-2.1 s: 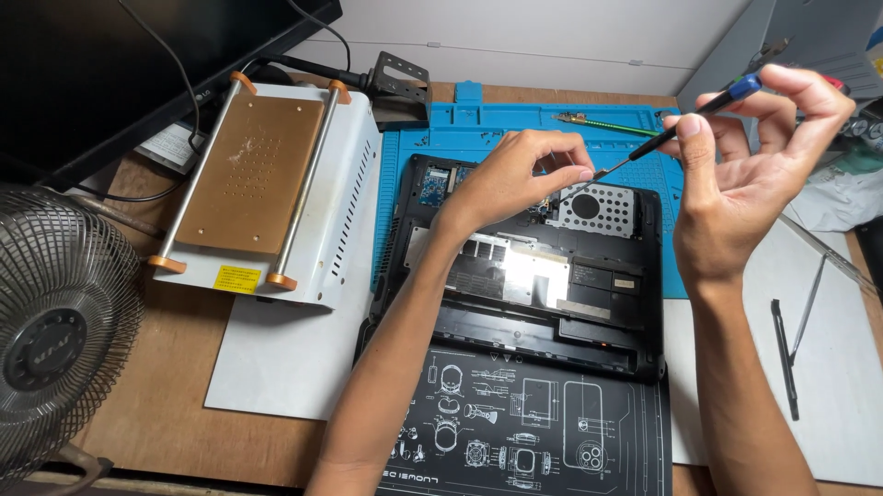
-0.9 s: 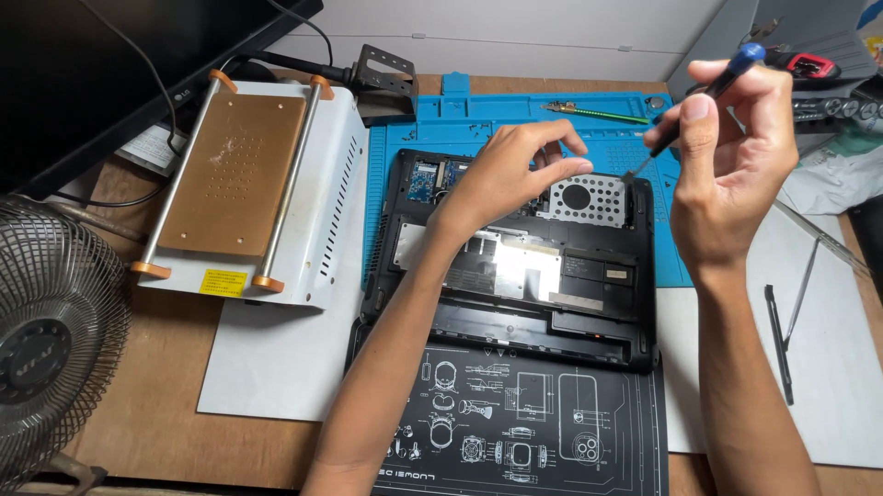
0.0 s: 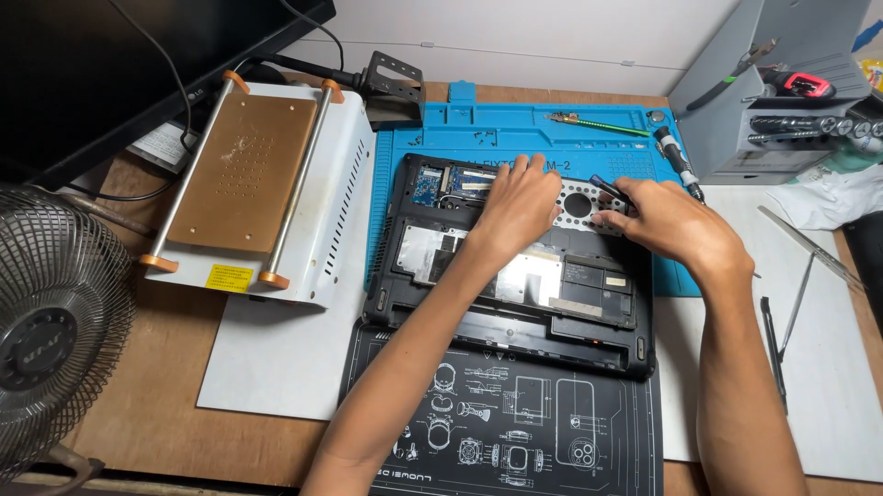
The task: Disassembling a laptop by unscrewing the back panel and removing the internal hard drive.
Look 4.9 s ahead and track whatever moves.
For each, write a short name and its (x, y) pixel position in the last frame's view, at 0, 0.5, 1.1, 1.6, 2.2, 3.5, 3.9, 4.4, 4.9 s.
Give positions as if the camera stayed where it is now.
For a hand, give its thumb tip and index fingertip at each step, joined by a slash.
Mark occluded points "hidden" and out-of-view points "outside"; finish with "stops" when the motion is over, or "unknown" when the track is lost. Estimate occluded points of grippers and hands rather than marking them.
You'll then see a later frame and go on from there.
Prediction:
black screwdriver with blue cap: (617, 194) (623, 198) (622, 201) (621, 198) (633, 184) (650, 179) (651, 174) (653, 150) (629, 190)
hard drive in perforated metal caddy: (586, 207) (591, 208) (592, 210) (596, 210) (587, 192) (488, 123) (508, 158) (487, 256) (462, 250)
black and silver laptop back panel: (516, 277) (516, 277) (516, 277) (516, 277) (516, 277) (622, 208) (622, 205) (582, 170) (582, 170)
left hand: (552, 208)/(545, 194) (553, 211)/(565, 188) (550, 215)/(567, 208) (553, 220)/(570, 202) (563, 169)/(562, 179) (445, 80)/(445, 94) (501, 106)/(500, 120) (508, 207)/(506, 208) (471, 235)/(474, 215)
right hand: (595, 218)/(626, 219) (611, 218)/(638, 225) (613, 216)/(646, 232) (614, 217)/(650, 232) (609, 209)/(641, 217) (593, 226)/(667, 221) (589, 216)/(666, 221) (656, 165)/(676, 193) (626, 190)/(648, 174)

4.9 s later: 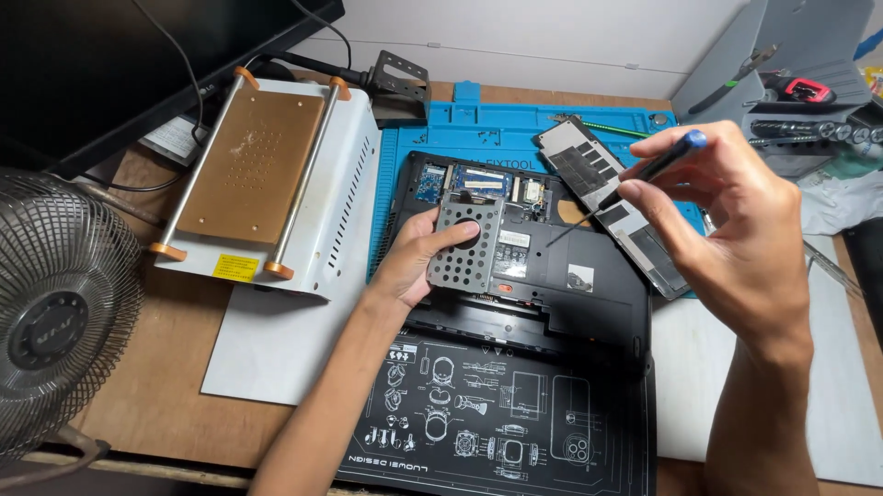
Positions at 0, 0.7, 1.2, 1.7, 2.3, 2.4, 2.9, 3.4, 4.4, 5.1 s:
black screwdriver with blue cap: (628, 186) (557, 180) (550, 182) (546, 186) (552, 217) stops
hard drive in perforated metal caddy: (465, 244) (439, 238) (438, 238) (427, 235) (424, 225) stops
left hand: (474, 229)/(478, 211) (446, 217)/(459, 185) (444, 217)/(457, 185) (433, 214)/(436, 172) (434, 216)/(426, 169) (434, 216)/(426, 168) (430, 215)/(421, 167) (429, 215)/(418, 167) (430, 216)/(422, 168) (434, 218)/(424, 170)
right hand: (625, 186)/(647, 171) (571, 182)/(593, 167) (562, 186)/(579, 170) (558, 190)/(582, 177) (576, 205)/(591, 260) (576, 203)/(597, 264) (554, 238)/(583, 228) (557, 237)/(580, 228) (551, 242)/(573, 221) (561, 239)/(578, 222)

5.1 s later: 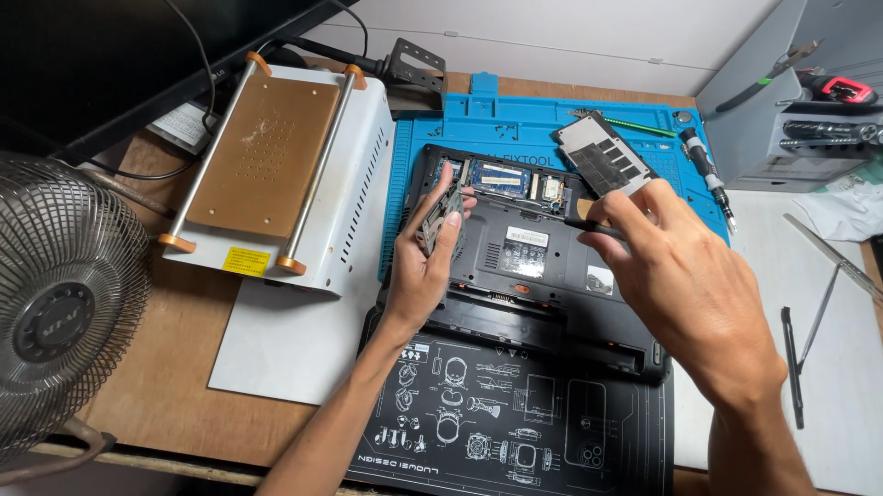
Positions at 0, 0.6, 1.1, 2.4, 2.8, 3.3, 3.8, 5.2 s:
black screwdriver with blue cap: (582, 225) (592, 211) (593, 212) (527, 231) (528, 231) (519, 237) (563, 205) (600, 195)
hard drive in perforated metal caddy: (441, 218) (438, 230) (451, 239) (459, 250) (460, 251) (461, 252) (458, 253) (426, 230)
left hand: (455, 218)/(446, 167) (445, 209)/(443, 169) (456, 213)/(456, 189) (472, 221)/(476, 222) (474, 222)/(475, 224) (474, 222)/(473, 226) (451, 238)/(444, 186) (412, 203)/(430, 198)
right hand: (589, 243)/(608, 225) (604, 235)/(621, 210) (609, 229)/(622, 209) (534, 252)/(542, 230) (536, 253)/(544, 232) (529, 260)/(543, 244) (569, 230)/(581, 209) (602, 214)/(615, 203)

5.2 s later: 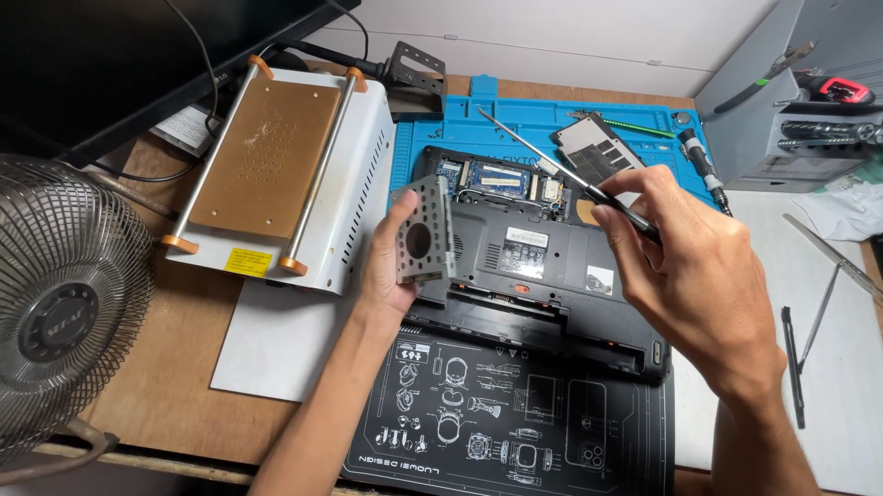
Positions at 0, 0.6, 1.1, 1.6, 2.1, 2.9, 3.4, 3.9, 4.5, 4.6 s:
black screwdriver with blue cap: (596, 194) (570, 224) (568, 222) (570, 228) (571, 227) (569, 228) (568, 228) (570, 228) (575, 227) (577, 227)
left hand: (411, 203)/(429, 198) (434, 204)/(433, 165) (448, 213)/(447, 171) (454, 218)/(451, 172) stops
right hand: (599, 213)/(611, 202) (565, 239)/(570, 228) (562, 238)/(569, 224) (584, 226)/(596, 273) (566, 245)/(596, 237) (570, 249)/(605, 245) (580, 233)/(606, 269) (576, 243)/(613, 257) (581, 241)/(603, 238) (580, 248)/(599, 227)

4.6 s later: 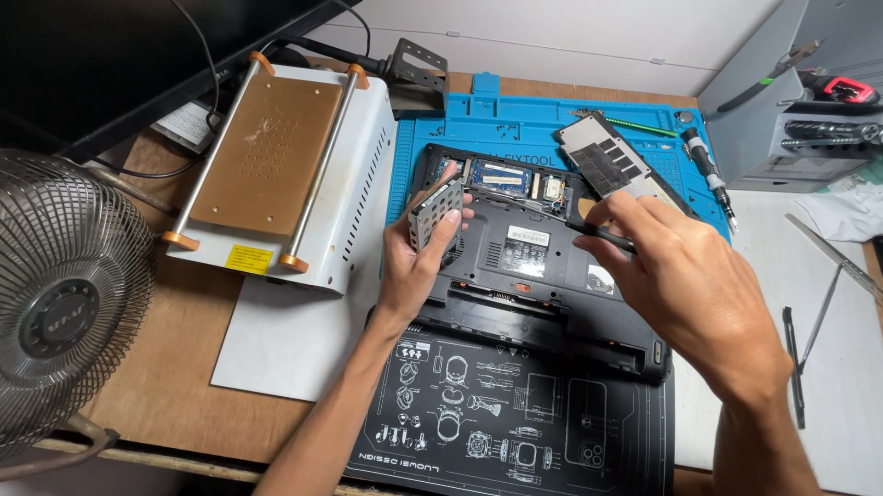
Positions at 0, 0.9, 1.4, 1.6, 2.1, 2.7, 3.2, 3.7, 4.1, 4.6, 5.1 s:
black screwdriver with blue cap: (579, 227) (580, 224) (587, 214) (586, 219) (581, 220) (524, 234) (549, 224) (585, 222) (576, 234) (564, 240) (564, 243)
hard drive in perforated metal caddy: (437, 219) (433, 220) (440, 225) (444, 231) (444, 233) (451, 241) (447, 234) (416, 201) (407, 192) (422, 192) (427, 193)
left hand: (456, 216)/(451, 168) (454, 214)/(451, 173) (459, 214)/(411, 145) (463, 218)/(461, 189) (463, 216)/(465, 214) (467, 219)/(470, 222) (456, 222)/(447, 173) (412, 195)/(417, 163) (426, 205)/(401, 156) (443, 210)/(420, 163) (450, 211)/(427, 168)
right hand: (582, 248)/(601, 227) (585, 239)/(608, 218) (600, 234)/(614, 216) (599, 235)/(609, 217) (575, 243)/(598, 215) (530, 254)/(542, 234) (553, 248)/(567, 228) (593, 246)/(600, 232) (580, 254)/(580, 238) (568, 256)/(564, 238) (567, 260)/(561, 242)

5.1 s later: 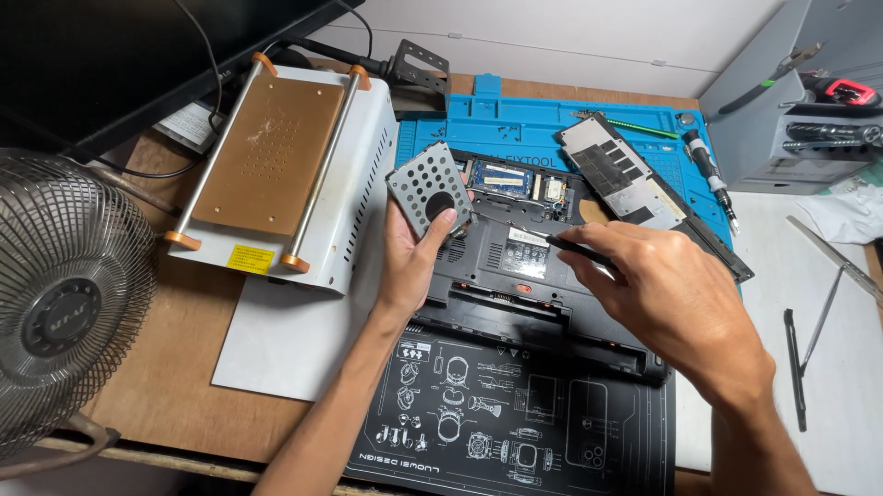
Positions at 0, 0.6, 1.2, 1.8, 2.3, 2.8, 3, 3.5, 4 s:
right hand: (569, 261)/(563, 243) (565, 246)/(603, 280) (561, 245)/(601, 277) (560, 259)/(580, 243) (566, 262)/(595, 249) (573, 255)/(608, 263) (579, 273)/(597, 243) (567, 274)/(592, 246) (571, 269)/(597, 251)

